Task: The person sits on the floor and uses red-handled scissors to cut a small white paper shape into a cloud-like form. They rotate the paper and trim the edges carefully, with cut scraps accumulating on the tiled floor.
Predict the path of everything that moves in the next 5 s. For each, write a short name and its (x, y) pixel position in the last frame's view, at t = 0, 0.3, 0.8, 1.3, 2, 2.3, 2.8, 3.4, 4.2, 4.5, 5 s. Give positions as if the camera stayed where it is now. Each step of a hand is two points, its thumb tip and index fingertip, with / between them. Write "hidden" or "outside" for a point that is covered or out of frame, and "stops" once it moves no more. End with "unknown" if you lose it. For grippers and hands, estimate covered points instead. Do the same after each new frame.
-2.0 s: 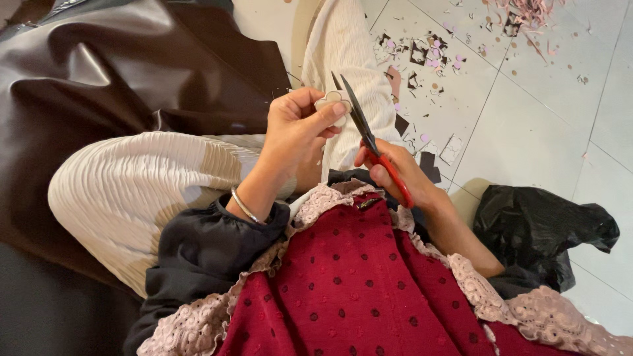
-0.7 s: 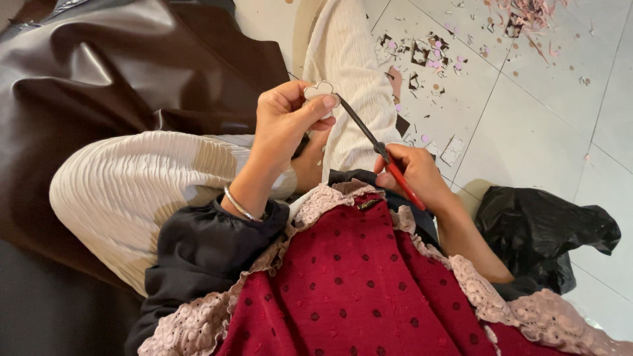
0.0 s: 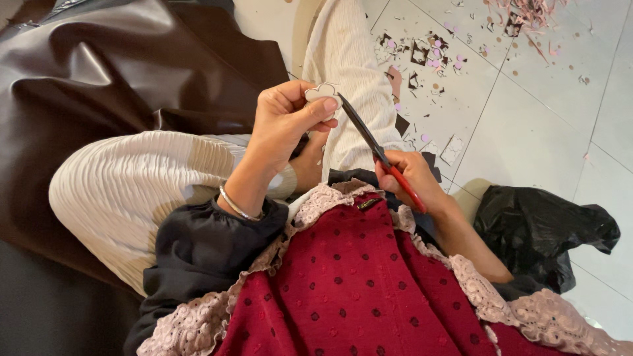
red-handled scissors: (379, 152) (387, 153) (395, 152) (381, 140) (363, 133) (355, 131) (360, 131) (374, 139) (385, 90) (394, 90) (387, 101)
white cloud-shaped paper cutout: (323, 98) (324, 105) (321, 115) (316, 100) (333, 107) (330, 102) (331, 112) (323, 124) (346, 118) (349, 116) (347, 130)
left hand: (330, 101)/(328, 102) (332, 109)/(329, 111) (328, 120)/(324, 121) (321, 103)/(317, 96) (336, 103)/(330, 108) (335, 95)/(327, 107) (333, 107)/(323, 111) (333, 120)/(323, 123) (333, 107)/(338, 107) (334, 103)/(337, 109) (344, 102)/(346, 114)
right hand: (376, 183)/(385, 181) (387, 189)/(394, 179) (390, 187)/(412, 169) (377, 169)/(373, 156) (378, 167)/(353, 162) (367, 163)/(349, 161) (384, 166)/(374, 168) (399, 176)/(396, 163) (354, 121)/(361, 115) (362, 119)/(364, 107) (357, 123)/(364, 122)

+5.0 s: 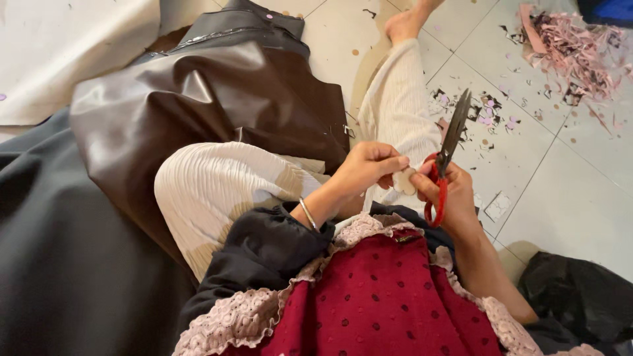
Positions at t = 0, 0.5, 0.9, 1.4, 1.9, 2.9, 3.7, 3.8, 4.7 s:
red-handled scissors: (442, 162) (437, 169) (437, 168) (439, 169) (423, 177) (415, 183) (423, 192) (423, 193) (439, 165)
white cloud-shaped paper cutout: (405, 180) (398, 171) (401, 175) (404, 171) (394, 163) (395, 170) (391, 173) (390, 173) (404, 174)
left hand: (407, 158)/(406, 167) (392, 156)/(392, 157) (387, 150)/(395, 160) (397, 164)/(398, 161) (394, 157)/(395, 150) (395, 164)/(394, 157) (396, 168)/(387, 161) (395, 168)/(386, 162) (393, 158)/(396, 163)
right hand: (413, 176)/(419, 175) (410, 179)/(413, 177) (412, 181)/(415, 183) (413, 180)/(413, 183) (413, 192)/(403, 181) (419, 202)/(412, 211) (417, 213)/(424, 216) (417, 212)/(427, 217) (417, 183)/(415, 186)

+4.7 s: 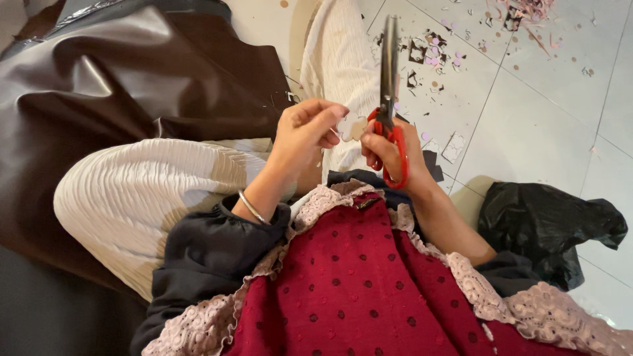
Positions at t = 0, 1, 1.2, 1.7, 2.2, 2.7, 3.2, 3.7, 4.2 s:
red-handled scissors: (387, 111) (398, 107) (386, 116) (358, 138) (356, 136) (357, 136) (360, 134) (365, 133) (367, 137)
white cloud-shaped paper cutout: (353, 129) (338, 122) (331, 109) (330, 103) (333, 108) (330, 107) stops
left hand: (338, 114)/(342, 118) (342, 125)/(343, 116) (333, 114)/(327, 99) (334, 106)/(326, 95) (338, 109)/(327, 102) (337, 109)/(326, 100) stops
right hand: (368, 136)/(367, 139) (375, 129)/(375, 143) (372, 134)/(364, 135) (353, 154)/(339, 152) (355, 155)/(341, 155) (360, 156)/(354, 160) (367, 155)/(360, 161) (370, 155)/(366, 160) (369, 161)/(374, 164)

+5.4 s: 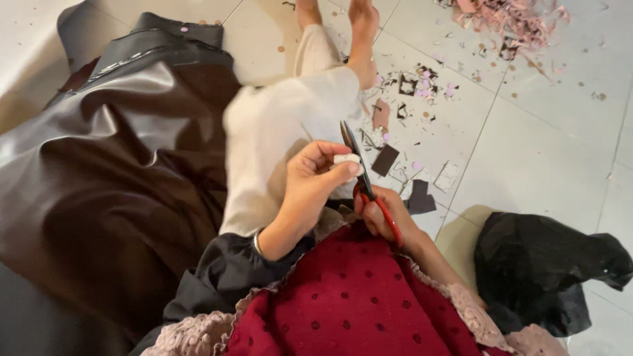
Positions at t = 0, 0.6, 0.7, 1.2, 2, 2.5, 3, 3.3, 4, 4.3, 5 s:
red-handled scissors: (364, 184) (387, 171) (391, 170) (384, 172) (402, 182) (384, 185) (394, 183) (394, 184) (398, 175) (390, 175) (381, 176)
white cloud-shaped paper cutout: (348, 163) (357, 180) (358, 181) (354, 190) (371, 197) (354, 206) (360, 204) (363, 202) (359, 182) (354, 187) (349, 192)
left hand: (351, 167)/(347, 154) (359, 183)/(356, 172) (359, 183)/(359, 170) (289, 138)/(290, 132) (248, 159)/(248, 129) (295, 139)/(296, 126) (292, 139)/(286, 134) (282, 134)/(279, 127) (324, 178)/(331, 163) (344, 192)/(345, 195) (347, 186)/(348, 181)
right hand: (371, 204)/(361, 212) (367, 186)/(360, 191) (369, 185)/(364, 191) (365, 192)/(362, 199) (382, 200)/(377, 202) (367, 208)/(363, 209) (372, 205)/(368, 209) (374, 204)/(370, 209) (374, 189)/(374, 198) (368, 192)/(366, 198) (360, 194)/(357, 202)

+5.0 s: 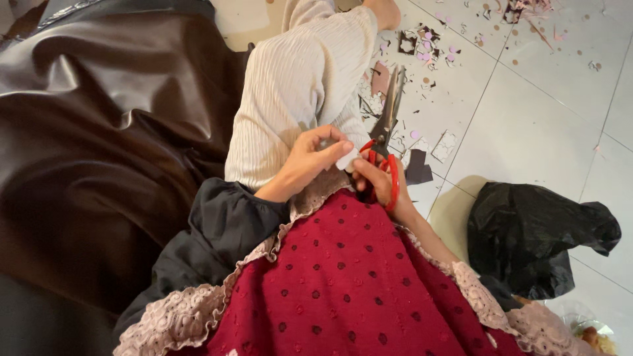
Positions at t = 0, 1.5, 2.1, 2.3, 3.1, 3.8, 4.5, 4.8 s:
red-handled scissors: (382, 141) (366, 171) (369, 172) (371, 175) (375, 183) (378, 185) (401, 191) (403, 194)
white cloud-shaped paper cutout: (347, 158) (316, 113) (320, 114) (321, 116) (328, 123) (330, 129) (334, 136) (337, 146)
left hand: (346, 152)/(347, 147) (317, 118)/(311, 106) (322, 122)/(315, 109) (325, 126)/(316, 111) (331, 134)/(321, 117) (332, 140)/(321, 122) (332, 147)/(331, 128) (335, 156)/(335, 138)
right hand: (359, 160)/(355, 168) (352, 189)/(369, 185) (360, 193)/(369, 193) (363, 197)/(372, 197) (385, 221)/(384, 213) (380, 227)/(397, 215) (408, 231)/(404, 207) (412, 239)/(409, 212)

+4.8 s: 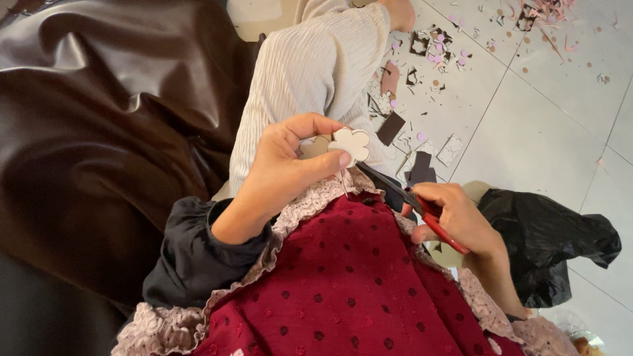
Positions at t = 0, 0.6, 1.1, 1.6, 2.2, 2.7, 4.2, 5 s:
red-handled scissors: (409, 198) (410, 206) (410, 204) (411, 204) (429, 188) (430, 160) (372, 172) (374, 174)
white cloud-shaped paper cutout: (349, 145) (350, 151) (352, 154) (353, 156) (347, 137) (372, 163) (351, 146) (351, 147)
left hand: (346, 156)/(348, 137) (344, 162)/(349, 142) (347, 165)/(353, 145) (349, 166)/(355, 147) (346, 151)/(346, 129) (365, 174)/(368, 157) (359, 158)/(346, 153) (359, 158)/(348, 159)
right hand: (417, 244)/(413, 216) (429, 254)/(406, 218) (426, 249)/(409, 220) (427, 247)/(414, 222) (439, 238)/(411, 207) (395, 184)/(392, 161) (376, 218)/(350, 185) (393, 215)/(358, 194)

